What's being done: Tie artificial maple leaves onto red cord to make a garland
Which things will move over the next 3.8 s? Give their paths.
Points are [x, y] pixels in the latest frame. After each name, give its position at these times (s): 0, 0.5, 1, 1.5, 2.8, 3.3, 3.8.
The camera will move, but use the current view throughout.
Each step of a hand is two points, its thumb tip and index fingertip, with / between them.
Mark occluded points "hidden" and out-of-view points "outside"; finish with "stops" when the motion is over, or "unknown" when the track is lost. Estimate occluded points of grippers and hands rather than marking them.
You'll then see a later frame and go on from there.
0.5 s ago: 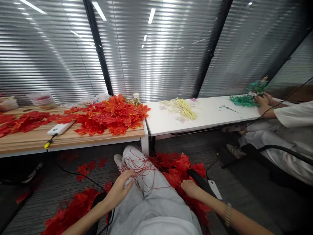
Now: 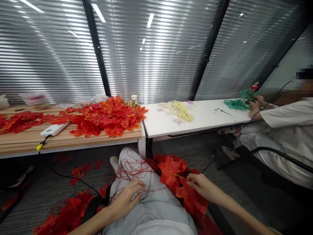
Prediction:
red cord of a maple leaf garland: [179, 180] [207, 161] [202, 140] [185, 129] [125, 128] [109, 120] [153, 134]
left hand: [142, 193]/[147, 194] [143, 196]/[148, 198] [149, 186]/[155, 181] [152, 145]/[155, 141] unknown
right hand: [188, 181]/[189, 186] [221, 149]/[213, 145] [211, 113]/[208, 115] [190, 97]/[182, 94] [179, 165]/[172, 158] [192, 158]/[192, 163] [207, 115]/[202, 119]

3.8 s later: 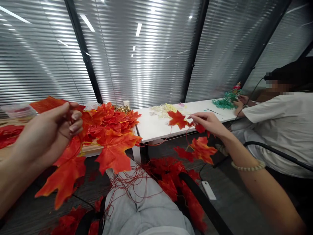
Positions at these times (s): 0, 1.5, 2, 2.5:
red cord of a maple leaf garland: [142, 140] [148, 131] [147, 128] [147, 138]
bunch of red maple leaves: [196, 140] hidden hidden [196, 128]
left hand: [74, 109]/[79, 110] [77, 148]/[81, 149] [77, 149]/[80, 151] [79, 148]/[83, 148]

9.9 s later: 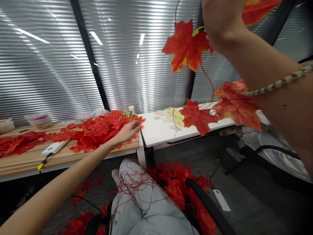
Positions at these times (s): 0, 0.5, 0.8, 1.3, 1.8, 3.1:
red cord of a maple leaf garland: hidden [174, 83] [157, 98] [157, 117] [153, 118] [159, 98]
bunch of red maple leaves: hidden [178, 106] [162, 115] [162, 170] [152, 186] [151, 185]
left hand: [141, 126]/[142, 124] [157, 113]/[170, 120] [158, 113]/[172, 121] [146, 86]/[146, 83] [159, 95]/[160, 96] [152, 117]/[155, 132]

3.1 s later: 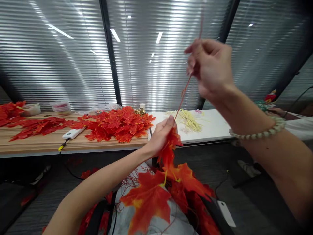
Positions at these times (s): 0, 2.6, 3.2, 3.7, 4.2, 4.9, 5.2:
red cord of a maple leaf garland: [183, 97] hidden hidden [218, 114] [215, 105] [168, 103] [173, 102]
bunch of red maple leaves: [164, 180] [115, 179] [122, 117] [123, 119] [123, 119] hidden hidden
left hand: [173, 114]/[172, 130] [126, 161]/[124, 166] [123, 117]/[123, 121] [117, 116]/[112, 113] [124, 138]/[120, 129] [189, 176]/[184, 144] [169, 158]/[168, 166]

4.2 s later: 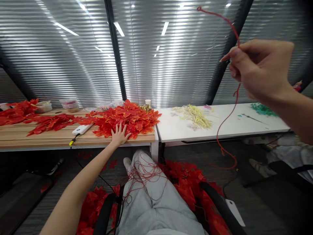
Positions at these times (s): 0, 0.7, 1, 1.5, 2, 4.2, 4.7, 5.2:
red cord of a maple leaf garland: [236, 98] [179, 96] [185, 96] [174, 111] [166, 148] hidden hidden hidden
left hand: [130, 134]/[126, 125] [201, 176]/[195, 142] [178, 156]/[177, 164] unknown
right hand: [232, 51]/[220, 62] [164, 48]/[161, 64] [178, 42]/[174, 57] [202, 75]/[197, 85] [185, 143]/[184, 144] [193, 207]/[190, 208] stops

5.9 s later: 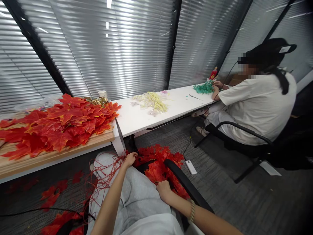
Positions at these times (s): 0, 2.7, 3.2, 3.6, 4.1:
red maple leaf garland strand: [156, 171] [159, 163] [153, 161] [157, 158] [163, 153]
left hand: [138, 157]/[137, 155] [160, 181]/[163, 178] unknown
right hand: [161, 188]/[159, 190] [158, 154]/[157, 149] [156, 156]/[155, 151] [161, 156]/[157, 149] [166, 156]/[161, 145]

